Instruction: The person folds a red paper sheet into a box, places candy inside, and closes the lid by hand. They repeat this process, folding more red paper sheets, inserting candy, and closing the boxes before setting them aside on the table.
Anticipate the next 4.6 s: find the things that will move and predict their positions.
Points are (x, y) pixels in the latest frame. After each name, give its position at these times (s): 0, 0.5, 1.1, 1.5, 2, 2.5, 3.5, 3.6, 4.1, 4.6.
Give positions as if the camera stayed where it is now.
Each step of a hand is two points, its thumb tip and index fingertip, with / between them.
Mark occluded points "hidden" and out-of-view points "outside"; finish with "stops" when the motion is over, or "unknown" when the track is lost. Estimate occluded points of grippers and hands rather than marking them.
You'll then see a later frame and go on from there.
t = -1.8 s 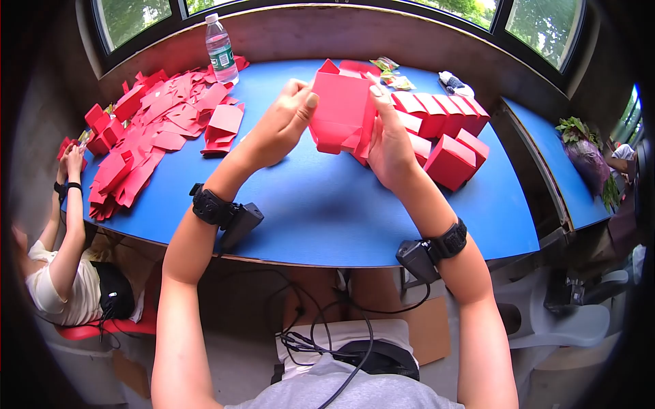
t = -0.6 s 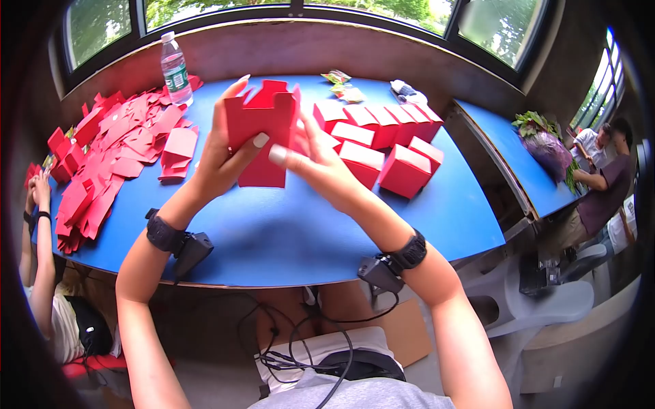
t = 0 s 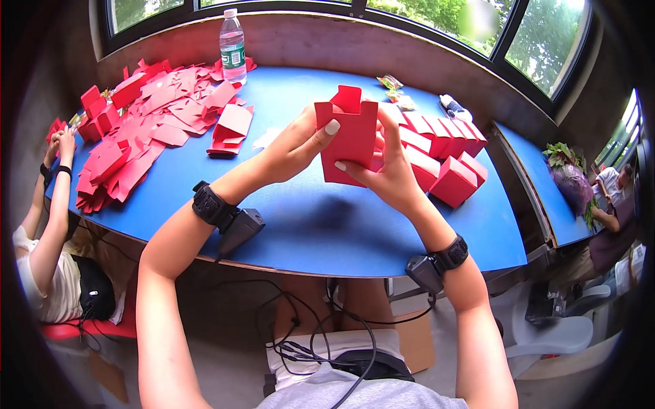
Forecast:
red paper box: (347, 138) (346, 151) (339, 148) (341, 157) (343, 157) (341, 159) (344, 161) (343, 161) (347, 160) (365, 147)
left hand: (339, 127)/(344, 114) (341, 136)/(344, 129) (324, 116)/(327, 103) (329, 138)/(352, 125) (328, 152)/(348, 140) (322, 149)/(336, 139) (329, 152)/(331, 143) (328, 152)/(329, 143) (325, 152)/(323, 148) (319, 203)/(352, 85)
right hand: (341, 166)/(370, 99) (342, 169)/(375, 113) (341, 159)/(347, 120) (330, 178)/(354, 121) (336, 186)/(353, 120) (336, 185)/(355, 118) unknown

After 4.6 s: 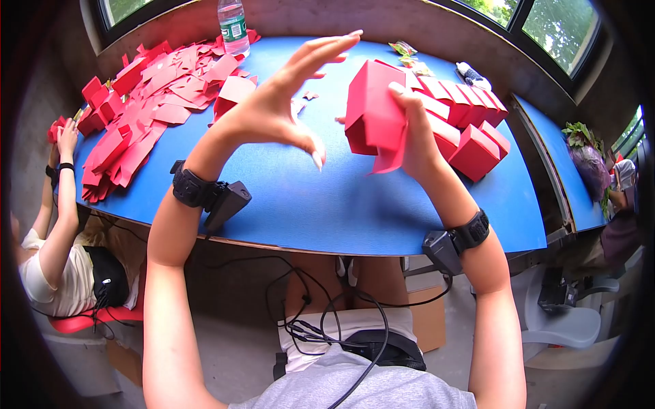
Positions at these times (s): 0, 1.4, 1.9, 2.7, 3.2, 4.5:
red paper box: (376, 110) (350, 122) (351, 123) (340, 115) (335, 130) (339, 131)
yellow-green candy packet: (418, 66) (418, 66) (418, 66) (418, 66) (418, 66) (391, 27)
left hand: (322, 173)/(355, 39) (328, 87)/(334, 65) (344, 121)/(346, 57) (307, 107)/(333, 59) (321, 179)/(338, 89) (382, 35)/(389, 27)
right hand: (393, 87)/(361, 84) (372, 109)/(380, 78) (374, 112)/(389, 67) (360, 143)/(354, 92) (329, 151)/(345, 97) (344, 156)/(351, 112)

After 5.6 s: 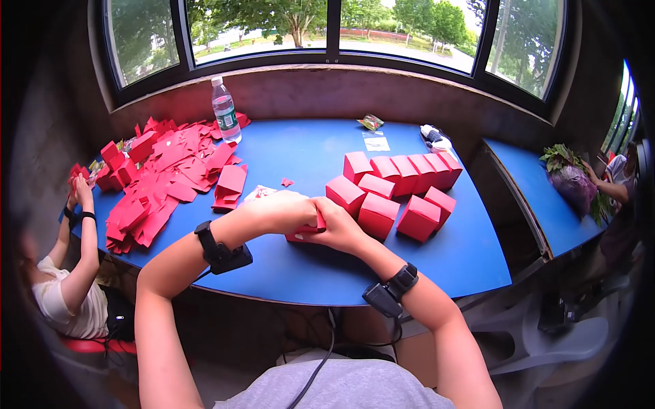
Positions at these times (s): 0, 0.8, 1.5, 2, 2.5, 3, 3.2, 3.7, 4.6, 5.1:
red paper box: (307, 227) (295, 212) (301, 216) (303, 214) (300, 217) (299, 217) (298, 217) (295, 216) (314, 202) (310, 206)
red paper box: hidden hidden hidden hidden hidden hidden hidden hidden (179, 185) (197, 138)
left hand: (298, 225)/(300, 226) (271, 188)/(270, 179) (295, 204)/(293, 175) (302, 221)/(308, 208) (298, 204)/(297, 202) (290, 207)/(301, 202) (289, 211)/(300, 205) (287, 223)/(286, 215) (182, 194)/(181, 177) (168, 148)/(179, 163)
right hand: (301, 236)/(306, 209) (307, 215)/(322, 179) (307, 221)/(304, 210) (305, 223)/(320, 184) (304, 230)/(309, 194) (304, 230)/(306, 194) (303, 231)/(305, 192) (304, 230)/(303, 194) (325, 221)/(329, 197) (310, 214)/(317, 187)

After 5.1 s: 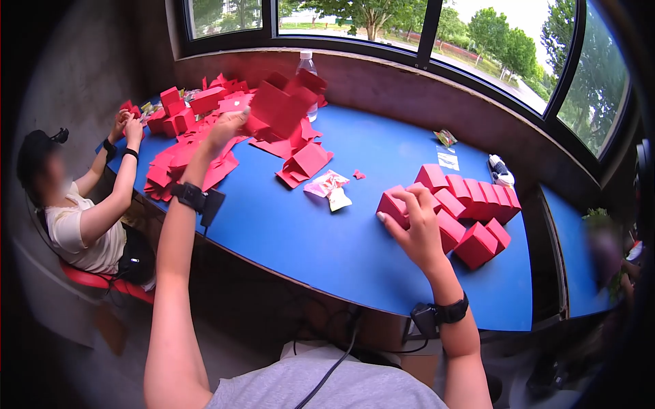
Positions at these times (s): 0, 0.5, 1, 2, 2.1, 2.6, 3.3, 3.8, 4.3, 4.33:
red paper box: (280, 105) (452, 192) (450, 147) (393, 164) (395, 162) (402, 166) (399, 161) (397, 155) (404, 159) (403, 159)
left hand: (247, 106)/(254, 126) (415, 191)/(415, 218) (432, 179)/(442, 124) (409, 156)/(392, 128) (409, 155)/(391, 126) (394, 148)/(398, 127) (377, 148)/(392, 137) (382, 132)/(389, 143) (396, 158)/(401, 144) (397, 159)/(402, 144)
right hand: (386, 214)/(401, 190) (495, 195)/(440, 165) (472, 125)/(442, 126) (386, 190)/(419, 122) (387, 188)/(421, 120) (394, 195)/(410, 121) (403, 182)/(409, 128) (397, 179)/(408, 149) (395, 178)/(416, 152) (395, 178)/(417, 151)

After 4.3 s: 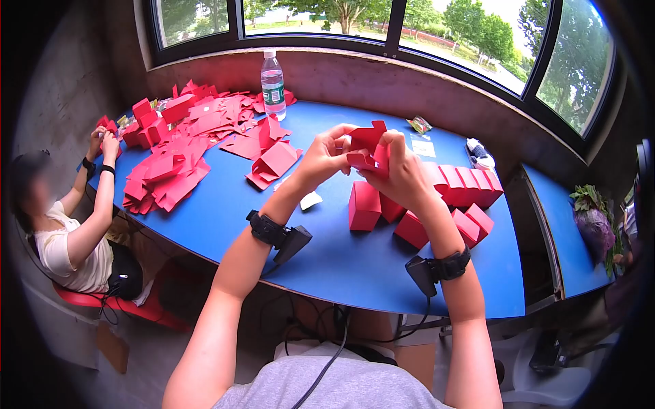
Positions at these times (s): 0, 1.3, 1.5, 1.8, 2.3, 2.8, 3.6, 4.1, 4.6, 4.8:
red paper box: (368, 150) (369, 151) (376, 147) (381, 154) (374, 156) (369, 156) (376, 163) stops
left hand: (361, 152)/(366, 135) (363, 144)/(365, 151) (363, 146)/(368, 150) (366, 150)/(376, 154) (353, 137)/(359, 144) (349, 135)/(357, 139) (368, 155)/(361, 152) (373, 158)/(368, 150) (374, 156)/(372, 151) (375, 158)/(370, 142)
right hand: (361, 171)/(382, 141) (372, 158)/(374, 119) (370, 159)/(380, 111) (378, 160)/(380, 117) (371, 157)/(373, 129) (364, 161)/(373, 123) (358, 178)/(381, 130) (358, 180)/(383, 135) stops

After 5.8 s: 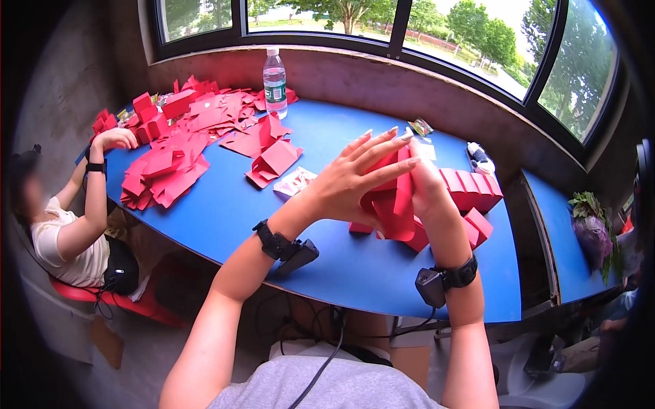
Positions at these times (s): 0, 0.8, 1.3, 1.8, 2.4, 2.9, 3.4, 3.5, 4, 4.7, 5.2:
red paper box: (393, 189) (359, 164) (353, 169) (354, 171) (349, 155) (360, 146) (368, 140) (377, 138) (382, 140) (362, 144) (374, 146)
left hand: (383, 229)/(417, 162) (377, 163)/(367, 120) (371, 156)/(363, 125) (371, 158)/(365, 127) (351, 140)/(347, 123) (336, 121)/(347, 129) (355, 139)/(362, 125) (367, 146)/(361, 118) (388, 178)/(364, 112) (375, 150)/(354, 110) (322, 154)/(314, 131)
right hand: (413, 128)/(382, 134) (366, 152)/(371, 144) (356, 161)/(369, 151) (358, 159)/(371, 151) (332, 204)/(364, 127) (376, 146)/(378, 126) (398, 135)/(385, 127) (405, 133)/(391, 123) (402, 135)/(393, 125) (357, 170)/(373, 134) (377, 171)/(389, 139)

